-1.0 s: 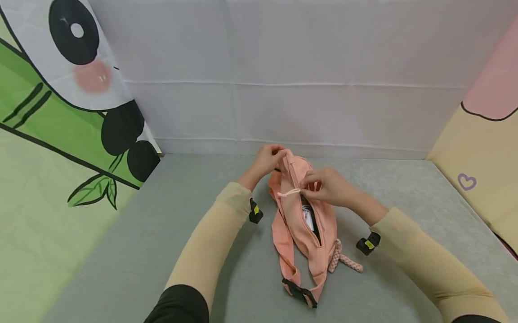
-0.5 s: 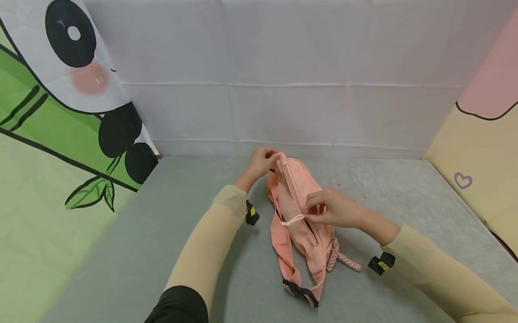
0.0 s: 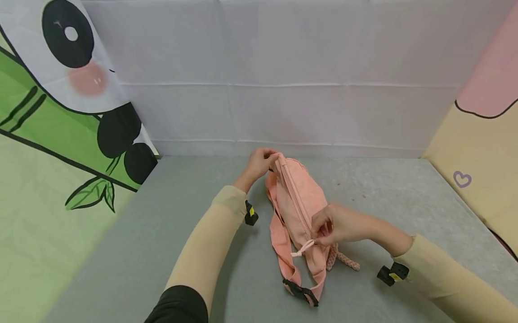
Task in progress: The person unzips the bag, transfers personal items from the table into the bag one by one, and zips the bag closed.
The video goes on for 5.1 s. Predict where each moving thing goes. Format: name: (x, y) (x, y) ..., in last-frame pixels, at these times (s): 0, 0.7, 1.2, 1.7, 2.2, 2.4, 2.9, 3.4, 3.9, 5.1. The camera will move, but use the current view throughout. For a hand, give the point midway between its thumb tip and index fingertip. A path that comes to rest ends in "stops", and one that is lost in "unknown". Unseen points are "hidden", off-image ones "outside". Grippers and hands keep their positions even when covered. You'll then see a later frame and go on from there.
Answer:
pink waist bag: (300, 209) (299, 210) (302, 211) (301, 212) (301, 212) (301, 212) (305, 206) (306, 207) (309, 203) (315, 204)
left hand: (272, 154) (272, 154) (267, 155) (272, 193) (292, 242) (297, 254) (315, 249) (306, 253) (294, 247) (295, 252)
right hand: (307, 243) (304, 245) (301, 195) (296, 177) (290, 164) (286, 163) (284, 163) (284, 164) (300, 159) (309, 162)

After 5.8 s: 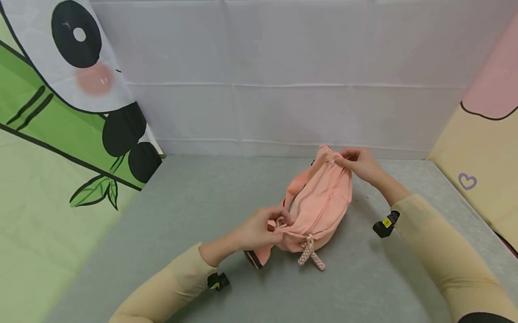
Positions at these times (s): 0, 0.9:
pink waist bag: (319, 203) (306, 206)
left hand: (279, 230) (251, 183)
right hand: (328, 160) (346, 183)

